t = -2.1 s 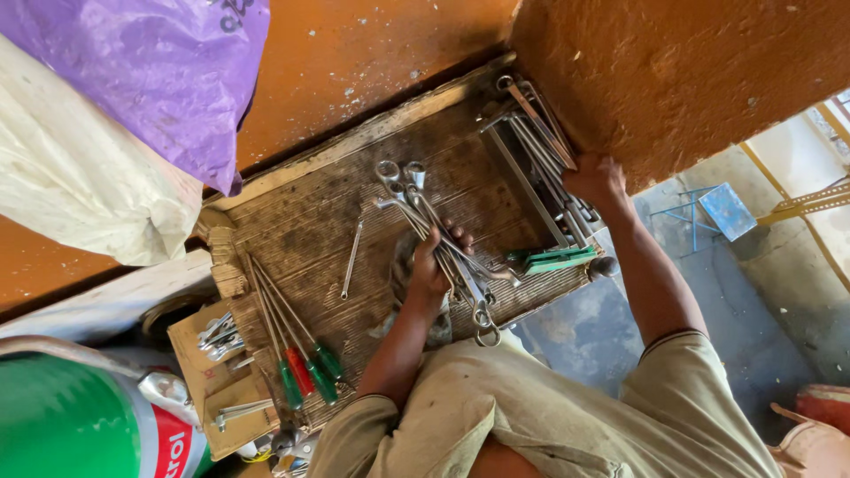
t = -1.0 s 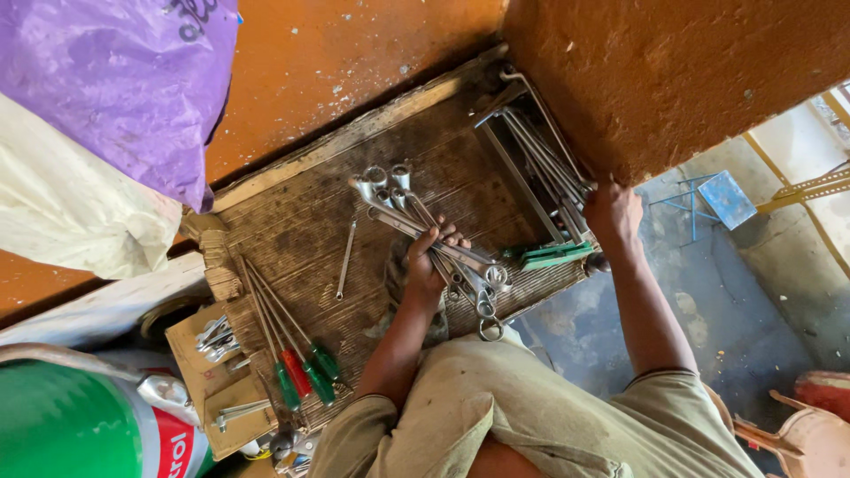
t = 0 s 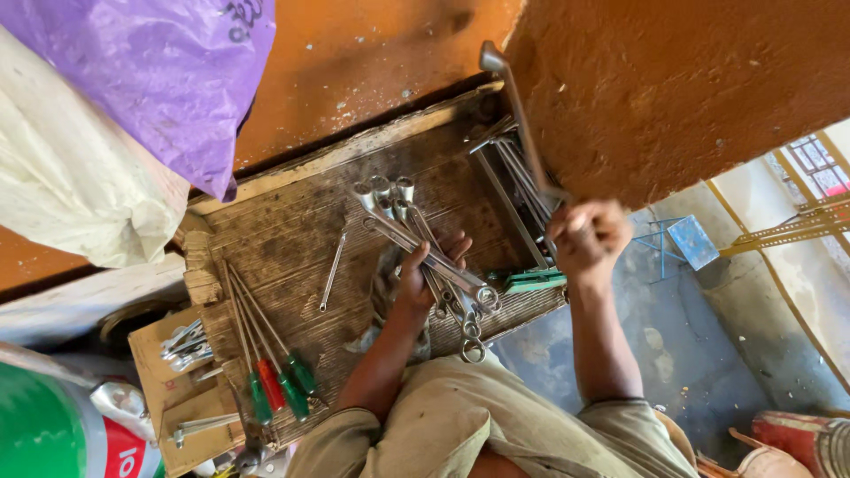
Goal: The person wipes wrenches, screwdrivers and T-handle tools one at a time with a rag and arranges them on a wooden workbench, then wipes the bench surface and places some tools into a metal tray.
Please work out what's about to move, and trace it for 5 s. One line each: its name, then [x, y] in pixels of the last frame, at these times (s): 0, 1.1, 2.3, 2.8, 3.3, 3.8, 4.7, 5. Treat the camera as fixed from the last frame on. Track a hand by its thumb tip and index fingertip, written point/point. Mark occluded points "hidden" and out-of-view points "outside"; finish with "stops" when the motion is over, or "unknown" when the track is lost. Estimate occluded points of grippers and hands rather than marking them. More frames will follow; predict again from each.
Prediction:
dirty grey rag: [385, 299] [406, 336] [458, 303] [498, 312] [432, 347] [465, 260] [448, 214] [404, 226]
bunch of ring wrenches: [425, 255] [314, 274] [325, 288] [312, 283] stops
large offset ring wrench: [529, 139] [313, 270] [322, 282] [325, 292] [335, 287] [459, 280] [418, 289] [407, 221]
left hand: [424, 243]/[440, 231] [335, 287]/[324, 291] [351, 354]/[320, 343] [347, 367]/[322, 360] [339, 355]/[354, 354] [457, 398]/[453, 384] [420, 329]/[418, 327] [399, 277]/[404, 261]
right hand: [581, 211]/[578, 212] [413, 321]/[397, 296] [473, 293]/[454, 277] [499, 287]/[476, 273] [416, 315]/[399, 319] [459, 213]/[440, 217] [459, 158]/[457, 167] [398, 200]/[434, 163]

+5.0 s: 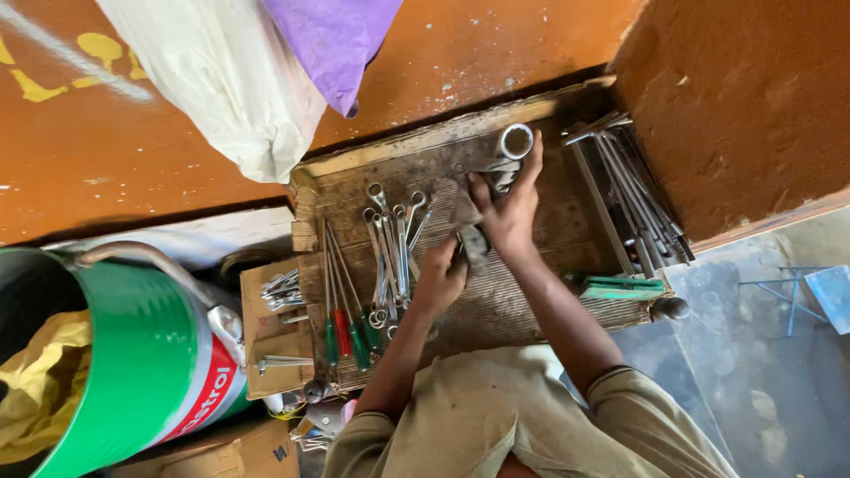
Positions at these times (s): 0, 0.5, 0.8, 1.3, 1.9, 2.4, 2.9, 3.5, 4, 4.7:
dirty grey rag: [481, 206] [504, 228] [504, 242] [511, 291] [502, 278] [518, 300] [537, 303] [466, 246] [492, 227] [478, 233]
large offset ring wrench: [485, 199] [460, 213] [466, 214] [440, 170] [432, 184] [465, 178] stops
medium ring wrench with blue label: hidden hidden hidden hidden hidden hidden hidden [445, 226] [478, 245] [484, 217]
left hand: [467, 258]/[475, 243] [435, 185]/[439, 165] [524, 134]/[522, 119] [423, 107]/[428, 109] [430, 139]/[437, 147] [473, 258]/[471, 244] [403, 253]/[395, 245] [437, 231]/[440, 228] [479, 257]/[475, 241] [467, 235]/[470, 220]
right hand: [480, 178]/[521, 147] [509, 177]/[496, 183] [503, 183]/[481, 194] [483, 262]/[484, 262] [500, 281]/[502, 246] [521, 285]/[520, 274] [524, 280]/[540, 275] [500, 218]/[483, 203] [500, 165]/[512, 173] [491, 192]/[492, 193]

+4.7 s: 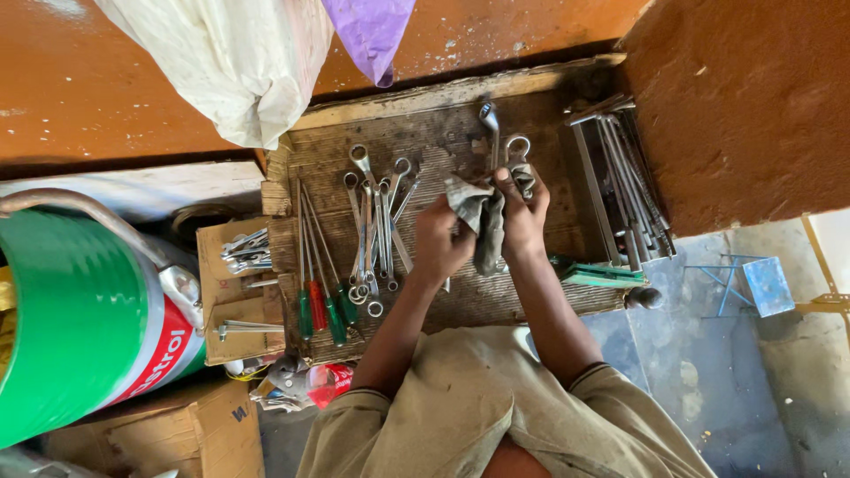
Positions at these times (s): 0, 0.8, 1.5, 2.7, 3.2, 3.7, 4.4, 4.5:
dirty grey rag: [482, 216] [500, 285] [498, 289] [516, 235] [581, 226] [548, 250] [548, 232] [551, 234]
medium ring wrench with blue label: [489, 199] [507, 202] [460, 195] [545, 229] [473, 212] [488, 181] stops
left hand: [471, 217]/[476, 202] [426, 125]/[433, 146] [439, 168]/[455, 177] [516, 253]/[510, 232] [465, 192]/[466, 200] [447, 217]/[440, 196] [395, 225]/[382, 231] [394, 223]/[380, 228]
right hand: [500, 173]/[500, 174] [479, 259]/[479, 258] [496, 254]/[497, 253] [516, 180]/[511, 177] [605, 189]/[596, 191] [588, 207]/[577, 199] [561, 216]/[548, 196] [561, 217]/[551, 196]

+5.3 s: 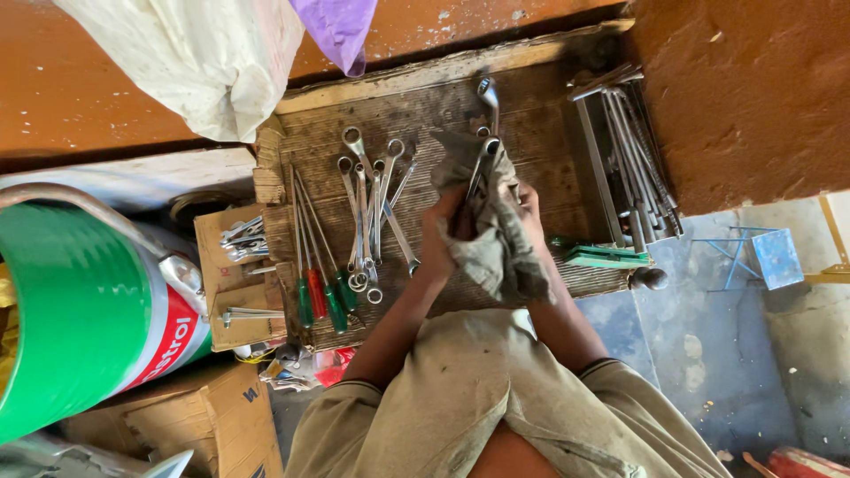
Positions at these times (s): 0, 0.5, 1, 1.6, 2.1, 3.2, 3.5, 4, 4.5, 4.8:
dirty grey rag: [491, 226] [521, 199] [482, 246] [473, 263] [496, 238] [549, 193] [529, 225] [530, 226] [528, 202] [457, 262]
medium offset ring wrench: [475, 179] [501, 233] [476, 154] [418, 168] [413, 191] [441, 219] [447, 199] stops
left hand: [482, 220]/[476, 189] [483, 240]/[479, 212] [450, 163]/[464, 126] [429, 149]/[440, 124] [453, 171]/[454, 147] [453, 190]/[452, 180] [404, 201]/[405, 190] [384, 222]/[374, 207] [410, 184]/[402, 188] [499, 181]/[499, 167]
right hand: [483, 188]/[485, 172] [547, 147]/[527, 157] [481, 196]/[472, 207] [468, 237]/[468, 229] [495, 202]/[493, 198] [576, 159]/[567, 168] [570, 177]/[561, 180] [583, 171]/[562, 155] [597, 176]/[562, 146] [518, 203]/[503, 177]

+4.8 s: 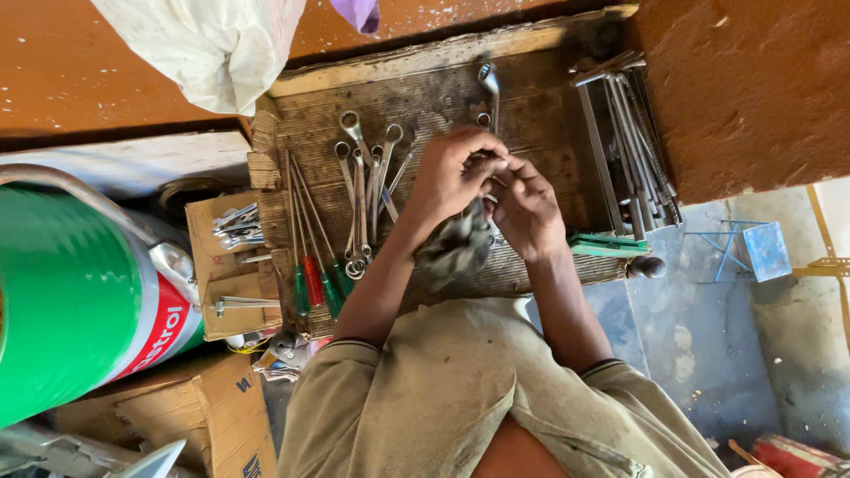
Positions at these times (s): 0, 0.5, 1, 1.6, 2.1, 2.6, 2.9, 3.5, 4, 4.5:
dirty grey rag: [458, 246] [434, 252] [435, 249] [512, 174] [612, 124] [525, 185] [514, 189] [504, 196] [485, 231] [496, 246]
small ring wrench: hidden hidden hidden hidden hidden hidden hidden [404, 189] [435, 213] [447, 233]
left hand: [502, 165]/[502, 150] [397, 239]/[378, 235] [418, 236]/[401, 211] [438, 202]/[433, 197] [467, 192]/[469, 188] [380, 222]/[374, 210] [383, 190]/[368, 169] [421, 196]/[415, 177] [435, 222]/[445, 198] [445, 225]/[445, 222]
right hand: [521, 186]/[506, 160] [462, 212]/[460, 200] [424, 225]/[410, 182] [583, 126]/[615, 111] [619, 104]/[645, 95] [484, 161]/[498, 138] [487, 174]/[500, 148] [458, 189]/[463, 155] [436, 219]/[430, 181] [457, 265]/[447, 215]

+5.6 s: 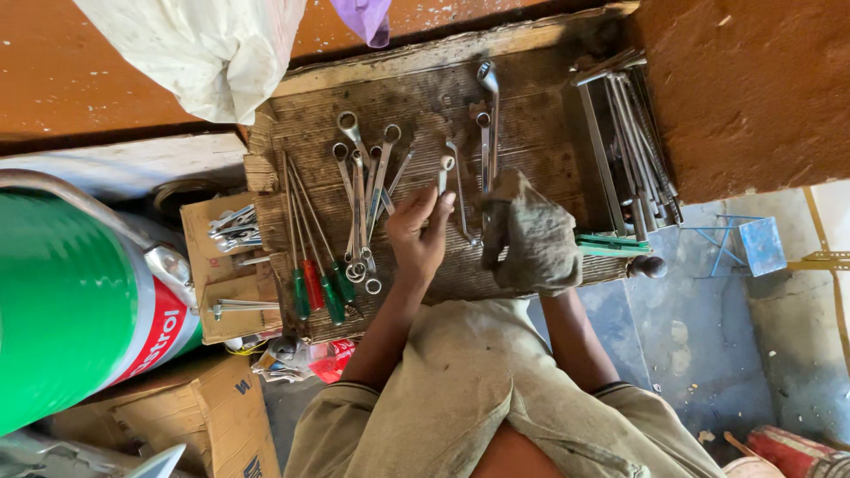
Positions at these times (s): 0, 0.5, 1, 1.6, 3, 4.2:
dirty grey rag: [534, 236] [538, 215] [598, 222] [552, 221] [541, 178] [513, 227]
small ring wrench: [442, 189] [495, 216] [448, 197] [448, 197] [448, 197] hidden
slim ring wrench: hidden hidden hidden hidden [493, 195] [475, 134]
left hand: [451, 198]/[446, 180] [479, 244]/[494, 203] [445, 190]/[431, 170] [362, 231]/[353, 226] [480, 236]/[480, 220] [476, 140]/[486, 118]
right hand: [480, 236]/[492, 183] [487, 212]/[510, 172] [558, 215]/[596, 190] [527, 209]/[554, 175] [507, 153]/[510, 156] [473, 194]/[478, 187]

